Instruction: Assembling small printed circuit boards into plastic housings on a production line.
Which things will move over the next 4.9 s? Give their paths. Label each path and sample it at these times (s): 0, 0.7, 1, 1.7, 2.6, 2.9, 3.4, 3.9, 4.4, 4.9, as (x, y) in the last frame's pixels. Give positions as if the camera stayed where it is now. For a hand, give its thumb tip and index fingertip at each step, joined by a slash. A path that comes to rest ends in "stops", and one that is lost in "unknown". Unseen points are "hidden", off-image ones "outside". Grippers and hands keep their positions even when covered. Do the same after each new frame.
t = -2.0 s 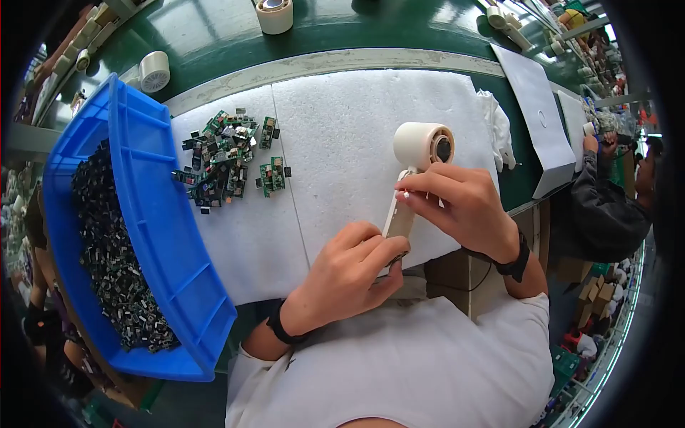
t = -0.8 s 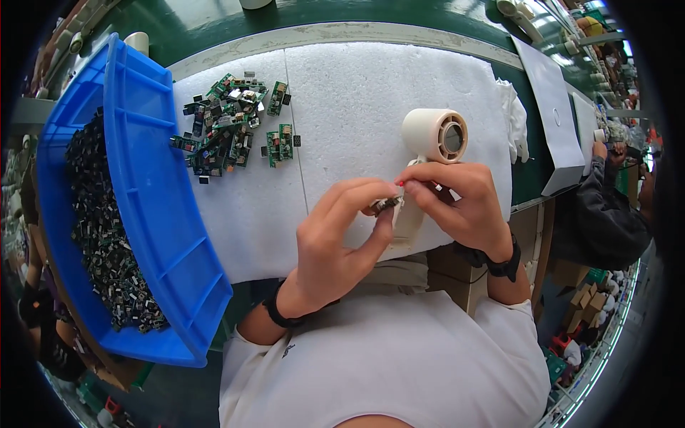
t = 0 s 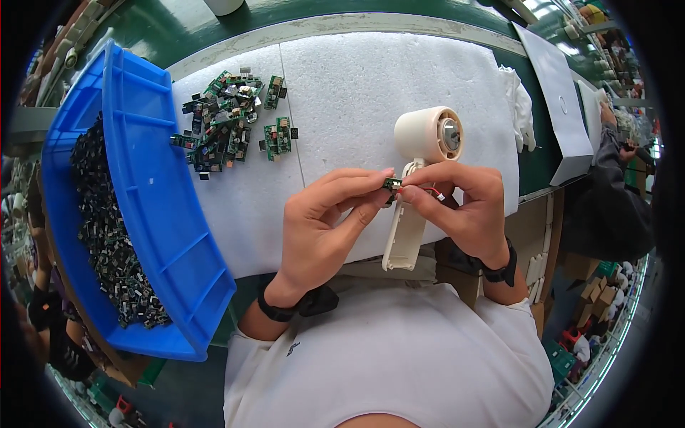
cream handheld fan housing: (417, 171) (415, 167) (418, 171) (419, 176) (413, 180) (414, 181) (401, 183) outside outside outside
small green circuit board: (392, 185) (392, 194) (394, 193) (396, 192) (401, 203) (404, 201) (386, 187) outside outside outside
cream handheld fan housing: hidden hidden hidden hidden hidden hidden outside outside outside (472, 26)
small green circuit board: (270, 142) (270, 142) (270, 142) (270, 142) (270, 142) (270, 142) (270, 142) (270, 142) (277, 144) (273, 173)
left hand: (376, 201)/(385, 170) (376, 214)/(391, 188) (376, 212)/(391, 182) (380, 208)/(394, 181) (376, 211)/(394, 193) (378, 214)/(395, 195) (372, 212)/(385, 189) (304, 175)/(292, 150) (298, 165)/(290, 144) (279, 186)/(269, 161)
right hand: (409, 194)/(410, 185) (404, 206)/(406, 192) (412, 212)/(414, 193) (416, 205)/(417, 200) (406, 204)/(407, 198) (404, 207)/(405, 199) (415, 176)/(420, 124) outside outside (498, 65)/(489, 47)

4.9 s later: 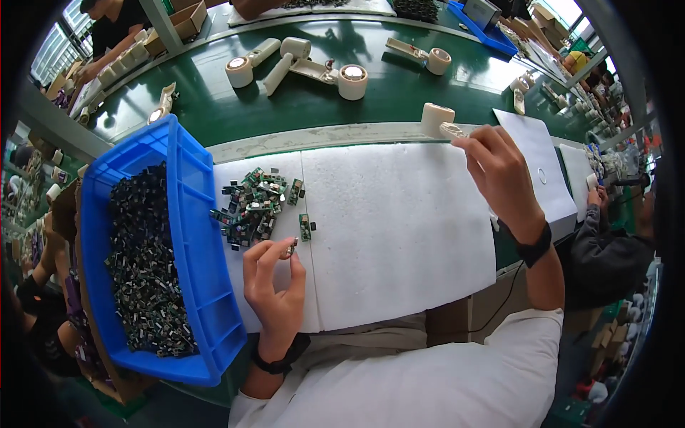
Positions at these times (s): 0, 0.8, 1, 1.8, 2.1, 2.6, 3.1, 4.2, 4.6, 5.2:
cream handheld fan housing: (447, 127) (400, 246) (400, 248) (392, 264) stops
small green circuit board: (292, 247) (304, 254) (316, 257) (367, 268) (375, 273) (380, 286) (384, 285) (374, 277) (373, 276) (381, 283)
left hand: (293, 259)/(288, 239) (304, 261)/(305, 240) (353, 295)/(363, 278) (359, 281)/(363, 258) (356, 285)/(366, 267) (359, 300)/(372, 278) (360, 301)/(379, 283) (361, 288)/(371, 267) (361, 287)/(371, 267) (357, 294)/(373, 277)
right hand: (468, 157)/(459, 144) (391, 273)/(383, 262) (387, 282)/(381, 270) (377, 278)/(375, 270) (382, 278)/(382, 271) (383, 294)/(384, 283) (382, 294)/(385, 283) (370, 305)/(373, 294) (379, 310)/(374, 301) (392, 285)/(392, 261)

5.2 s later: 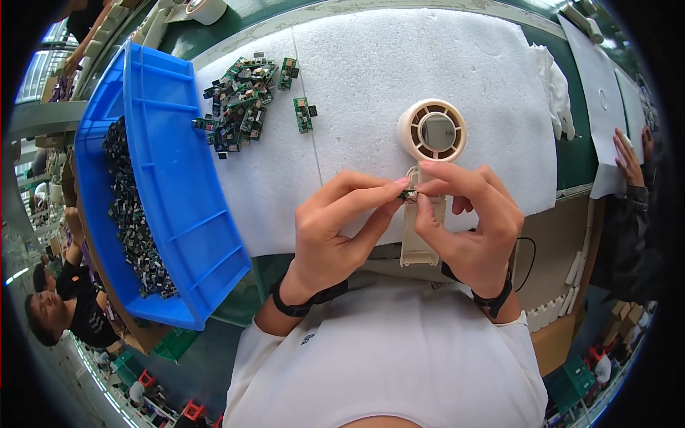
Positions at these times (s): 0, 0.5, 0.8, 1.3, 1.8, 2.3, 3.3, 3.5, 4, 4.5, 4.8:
cream handheld fan housing: (428, 169) (429, 170) (425, 168) (417, 163) (442, 60) outside outside stops
small green circuit board: (408, 195) (405, 192) (405, 193) (402, 190) (408, 75) hidden hidden hidden hidden hidden hidden
cream handheld fan housing: hidden hidden hidden hidden outside outside (462, 136) (459, 140) (450, 147) stops
small green circuit board: (303, 114) (303, 114) (303, 114) (303, 114) (310, 116) (321, 140) (307, 142) (371, 192) (388, 204) (404, 216) (383, 158)
left hand: (383, 206)/(402, 183) (386, 208)/(400, 185) (385, 206)/(400, 191) (381, 207)/(393, 184) (335, 156)/(330, 121) (332, 159)/(322, 139) (322, 159)/(306, 132) (367, 200)/(369, 177) (404, 240)/(422, 227) (395, 224)/(412, 204) (382, 177)/(385, 142)
right hand: (429, 197)/(427, 161) (418, 200)/(425, 187) (411, 205)/(424, 196) (416, 203)/(424, 177) (449, 49)/(411, 7) outside (498, 127)/(456, 86) (498, 165)/(470, 122) (431, 174)/(423, 154) (422, 165)/(424, 153) (427, 169)/(421, 157)

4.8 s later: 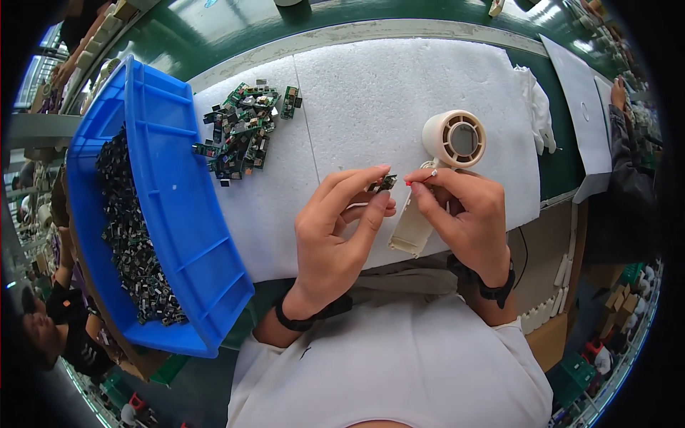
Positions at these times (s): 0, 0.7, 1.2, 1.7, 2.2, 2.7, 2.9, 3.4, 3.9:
cream handheld fan housing: (439, 171) (433, 180) (428, 191) (427, 184) (426, 186) (426, 188) (428, 186) (423, 191) (419, 178)
small green circuit board: (383, 184) (402, 200) (405, 214) (401, 206) (401, 201) (404, 205) (405, 207) (411, 210) (401, 196)
left hand: (381, 200)/(383, 168) (384, 215)/(398, 186) (385, 232)/(407, 204) (384, 223)/(400, 192) (382, 219)/(398, 187) (386, 219)/(401, 191) (385, 218)/(403, 195) (391, 224)/(406, 203) (359, 206)/(355, 177)
right hand: (420, 191)/(415, 180) (419, 207)/(418, 198) (417, 223)/(418, 207) (419, 214)/(417, 201) (431, 218)/(420, 208) (423, 212)/(422, 204) (424, 210)/(422, 203) (418, 212)/(417, 206) (428, 184)/(426, 149)

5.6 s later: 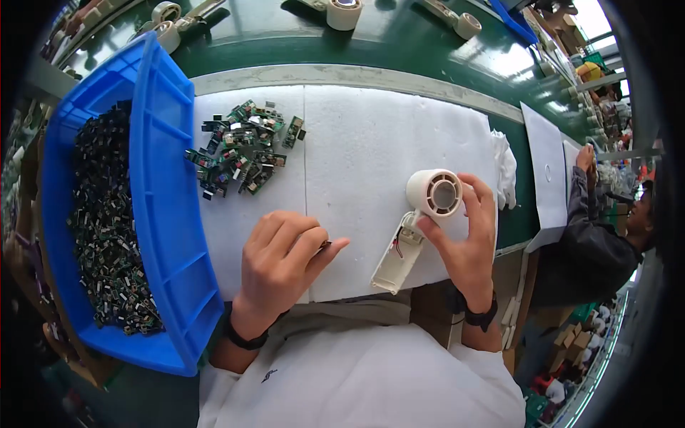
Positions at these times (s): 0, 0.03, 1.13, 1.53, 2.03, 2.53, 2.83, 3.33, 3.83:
cream handheld fan housing: (416, 221) (416, 229) (419, 224) (417, 221) (399, 249) (395, 248) stops
small green circuit board: (324, 246) (326, 254) hidden hidden (363, 258) (356, 254) (354, 250) (356, 248) (364, 253)
left hand: (341, 254)/(330, 246) (343, 254)/(330, 249) (385, 292)/(388, 275) (406, 291)/(409, 277) (373, 270)/(373, 250) (356, 266)/(359, 244) (348, 261)/(355, 241) (344, 259)/(355, 232) (346, 262)/(362, 242)
right hand: (428, 227)/(449, 180) (434, 225)/(458, 184) (413, 248)/(397, 233) (410, 241)/(398, 228) (392, 262)/(388, 253) (382, 273)/(374, 263) (374, 272)/(369, 264) (374, 259)/(372, 248) (378, 258)/(379, 252)

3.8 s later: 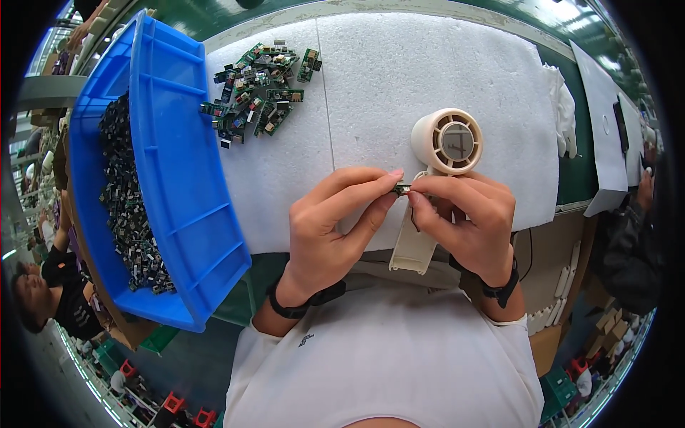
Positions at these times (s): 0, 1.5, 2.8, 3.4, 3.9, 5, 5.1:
cream handheld fan housing: (432, 178) (431, 181) (431, 181) (422, 178) (441, 174) (416, 177) (434, 161)
small green circuit board: (400, 189) (398, 194) (405, 195) (414, 201) (428, 194) (397, 198) (400, 189)
left hand: (380, 201)/(395, 175) (381, 208)/(397, 178) (389, 210)/(403, 182) (390, 209)/(405, 189) (409, 211)/(423, 183) (385, 211)/(388, 184) (373, 207)/(370, 175)
right hand: (418, 196)/(418, 187) (422, 242)/(435, 231) (408, 230)/(409, 220) (429, 200)/(433, 196) (441, 188)/(442, 184) (439, 155)/(435, 96) (451, 134)/(430, 63)

